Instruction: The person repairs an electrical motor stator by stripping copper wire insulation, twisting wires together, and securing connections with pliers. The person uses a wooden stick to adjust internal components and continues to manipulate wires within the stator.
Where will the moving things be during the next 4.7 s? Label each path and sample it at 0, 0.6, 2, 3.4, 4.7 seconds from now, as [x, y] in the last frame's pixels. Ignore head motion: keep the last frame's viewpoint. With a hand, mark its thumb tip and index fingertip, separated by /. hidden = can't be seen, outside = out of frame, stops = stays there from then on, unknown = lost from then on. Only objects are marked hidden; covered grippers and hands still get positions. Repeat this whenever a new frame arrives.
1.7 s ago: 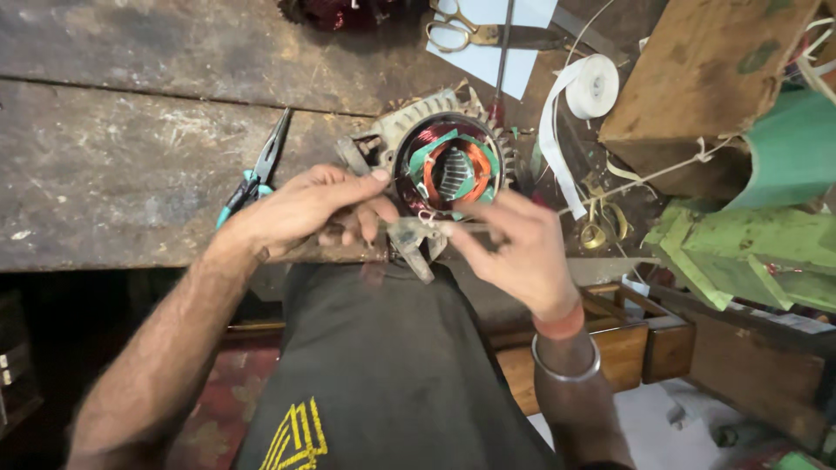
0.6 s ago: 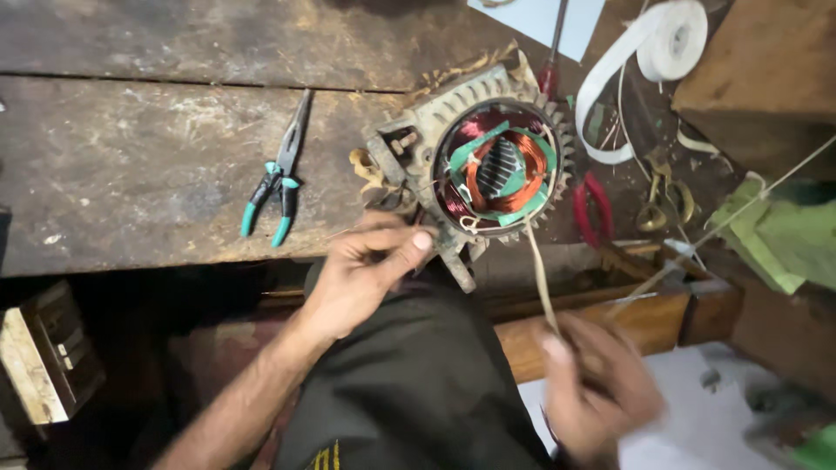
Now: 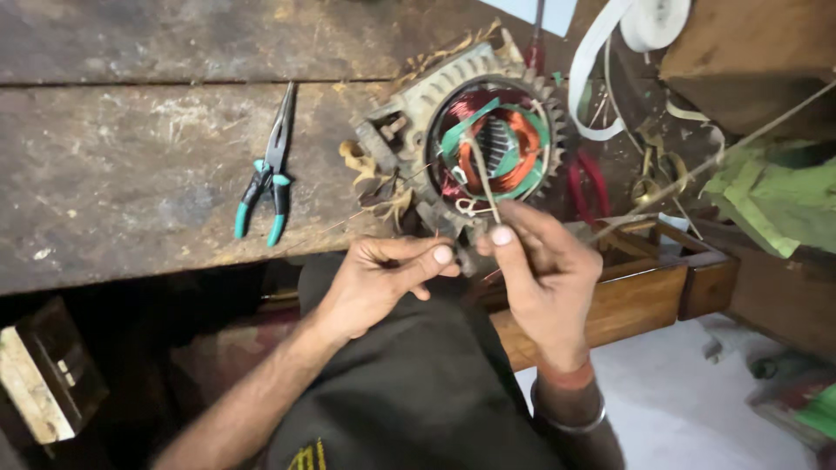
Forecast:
large brass-handled shears: [649, 146] [649, 146] [649, 146] [649, 146] [675, 248]
long knotted cream sleeving cord: [712, 159] [677, 200] [642, 185] outside [784, 178]
thin copper lead wire: [451, 248] [441, 246] [467, 296] hidden hidden
left hand: [439, 254]/[453, 245] [420, 244]/[434, 238] [467, 271]/[468, 258] [596, 305]/[592, 299] [697, 186]/[692, 180]
right hand: [506, 231]/[508, 206] [486, 255]/[494, 250] [476, 245]/[472, 249] [681, 280]/[717, 283] [676, 300]/[656, 287]

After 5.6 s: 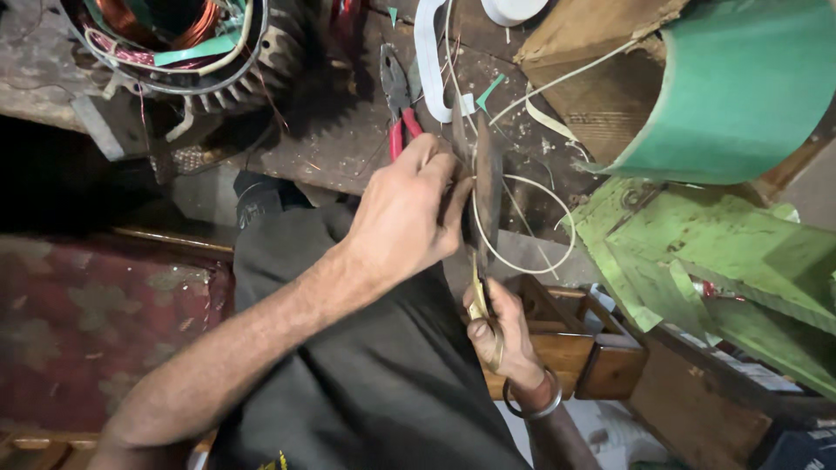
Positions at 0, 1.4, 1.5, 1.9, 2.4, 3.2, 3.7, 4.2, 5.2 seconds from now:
large brass-handled shears: [479, 261] [464, 178] [462, 174] [476, 149] [449, 71] stops
long knotted cream sleeving cord: [555, 202] [535, 134] [527, 109] stops
longer cream insulation sleeve piece: hidden hidden hidden hidden outside [310, 89] [350, 139] [372, 220] [399, 212]
thin copper lead wire: hidden hidden hidden hidden hidden hidden [36, 32] [55, 101] [158, 139]
left hand: [459, 187]/[452, 173] [432, 141]/[436, 102] [430, 116]/[429, 83] [291, 206]/[304, 194] outside [47, 89]/[86, 71] [24, 24]/outside [38, 114]/outside [66, 127]/[4, 54]
right hand: [468, 320]/[473, 305] [456, 227]/[467, 240] [455, 228]/[462, 243] [458, 194]/[473, 190] [452, 190]/[473, 180] [221, 72]/[223, 71] [295, 175]/[294, 144] [311, 212]/[332, 160] [325, 200]/[346, 170]

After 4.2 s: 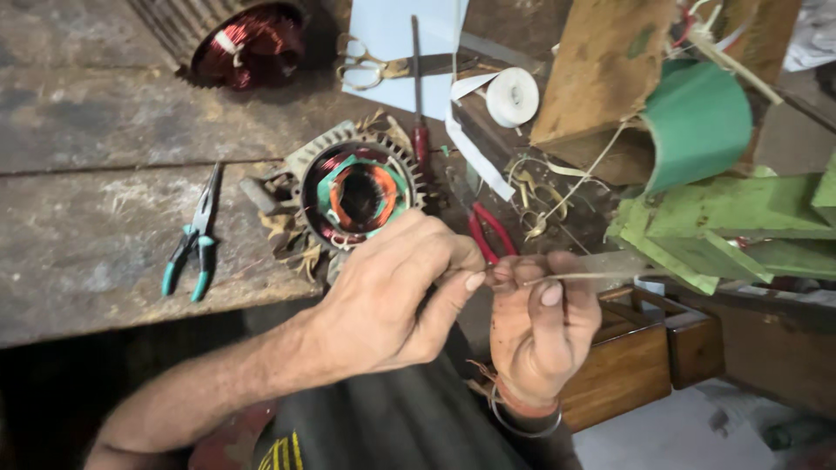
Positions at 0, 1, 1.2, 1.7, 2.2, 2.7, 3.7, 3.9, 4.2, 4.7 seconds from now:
longer cream insulation sleeve piece: [588, 275] [599, 266] [598, 271] [567, 244] [523, 247] [473, 265] [382, 253] [369, 253] [349, 252] [314, 243]
thin copper lead wire: [491, 272] [476, 274] [473, 275] [441, 265] [408, 254] [359, 253] [306, 220] [340, 266] [397, 346] hidden
left hand: [473, 281]/[465, 267] [487, 281]/[482, 260] [485, 281]/[480, 262] [429, 287]/[426, 260] [390, 270]/[390, 245] [338, 272]/[347, 234] [320, 256]/[338, 215] [391, 305]/[421, 246] [381, 385]/[421, 344] [350, 388]/[363, 366]
right hand: [542, 286]/[549, 253] [545, 276]/[553, 256] [540, 278]/[546, 260] [501, 262]/[496, 255] [464, 260]/[460, 254] [398, 270]/[406, 259] [332, 250]/[344, 235] [332, 244]/[344, 230] [334, 215]/[341, 203] [319, 217]/[326, 200]

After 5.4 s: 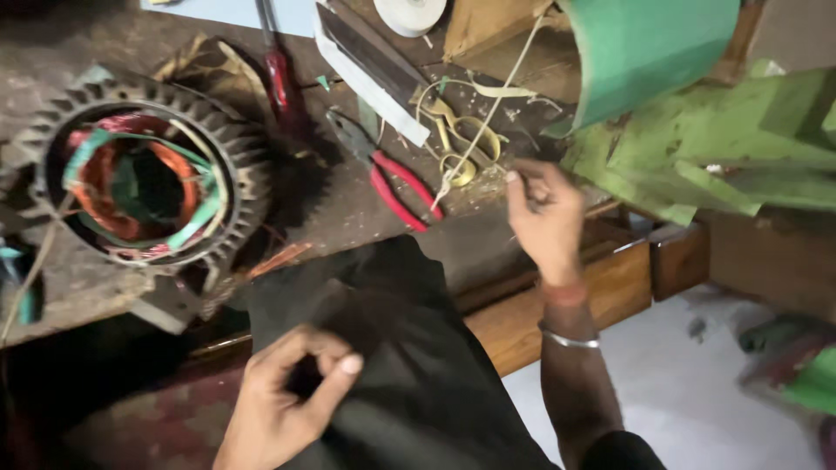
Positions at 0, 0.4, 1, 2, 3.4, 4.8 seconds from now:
large brass-handled shears: [428, 102] [428, 104] [461, 80] [461, 80] [461, 80] [462, 87]
shorter cream insulation sleeve piece: hidden hidden [409, 155] [386, 158] [314, 181] [370, 133]
left hand: [345, 357]/[333, 354] [447, 128]/[420, 111] [400, 218]/[370, 153] [281, 234]/[321, 234] [285, 197]/[311, 179] [389, 134]/[383, 117]
right hand: [507, 175]/[506, 166] [457, 152]/[453, 126] [497, 196]/[502, 183] [428, 134]/[444, 143] [344, 191]/[343, 178] [488, 135]/[492, 102]

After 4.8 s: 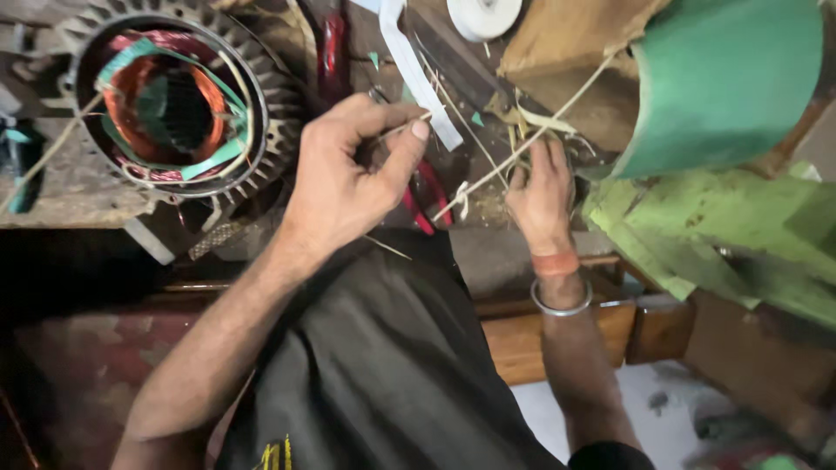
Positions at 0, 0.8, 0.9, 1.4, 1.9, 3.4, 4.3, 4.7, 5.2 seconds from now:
large brass-handled shears: [503, 107] [466, 158] [467, 156] [465, 158] [498, 108] [446, 162] [449, 160] [498, 139] [486, 110]
shorter cream insulation sleeve piece: [402, 127] [425, 50] [428, 52] hidden hidden [393, 84] [394, 71] [388, 152] [376, 291]
left hand: [420, 133]/[420, 115] [423, 61]/[414, 60] [427, 63]/[414, 62] [431, 71]/[419, 65] outside [394, 84]/[390, 84] [409, 55]/[393, 57] [471, 256]/[468, 228] [383, 275]/[384, 260]
right hand: [515, 161]/[528, 130] [474, 214]/[465, 205] [474, 210]/[465, 197] [459, 191]/[459, 195] [459, 145]/[461, 145] [452, 232]/[449, 223] [429, 156]/[434, 149] [484, 162]/[506, 156] [459, 263]/[465, 203]

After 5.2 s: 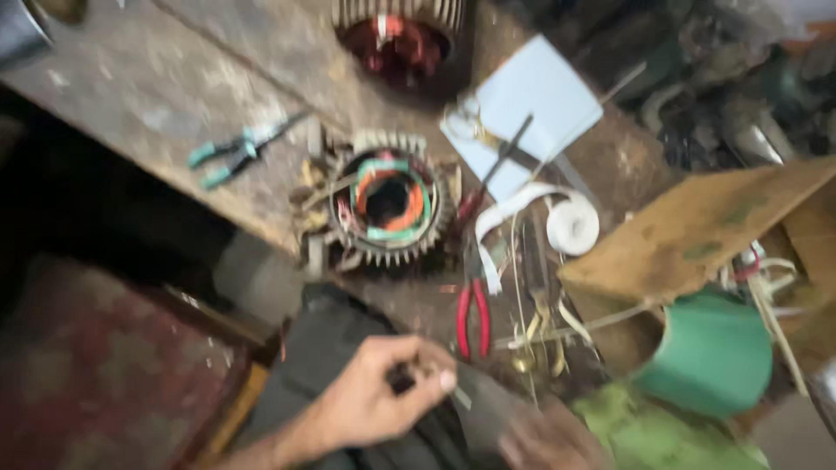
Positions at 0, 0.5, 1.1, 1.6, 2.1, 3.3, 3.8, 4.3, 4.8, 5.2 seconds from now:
shorter cream insulation sleeve piece: [451, 388] [380, 331] [398, 321] [405, 332] [411, 338] [596, 403] [576, 392] [577, 401] [569, 404] [554, 372]
thin copper lead wire: hidden hidden [326, 262] hidden hidden [521, 360] [503, 354] [502, 369] [496, 371] hidden
left hand: [465, 378]/[463, 369] [344, 349]/[376, 319] [287, 262]/[337, 244] [315, 282]/[321, 259] [385, 277]/[423, 270] [489, 359]/[494, 349] [479, 355]/[484, 346] [472, 364]/[487, 359] [468, 371]/[478, 362] [477, 356]/[488, 323]
right hand: [492, 403]/[512, 361] [408, 363]/[414, 353] [407, 311]/[427, 300] [429, 320]/[433, 314] [429, 314]/[433, 302] [590, 410]/[606, 381] [560, 390]/[580, 371] [565, 403]/[581, 380] [553, 395]/[570, 383] [530, 357]/[552, 358]

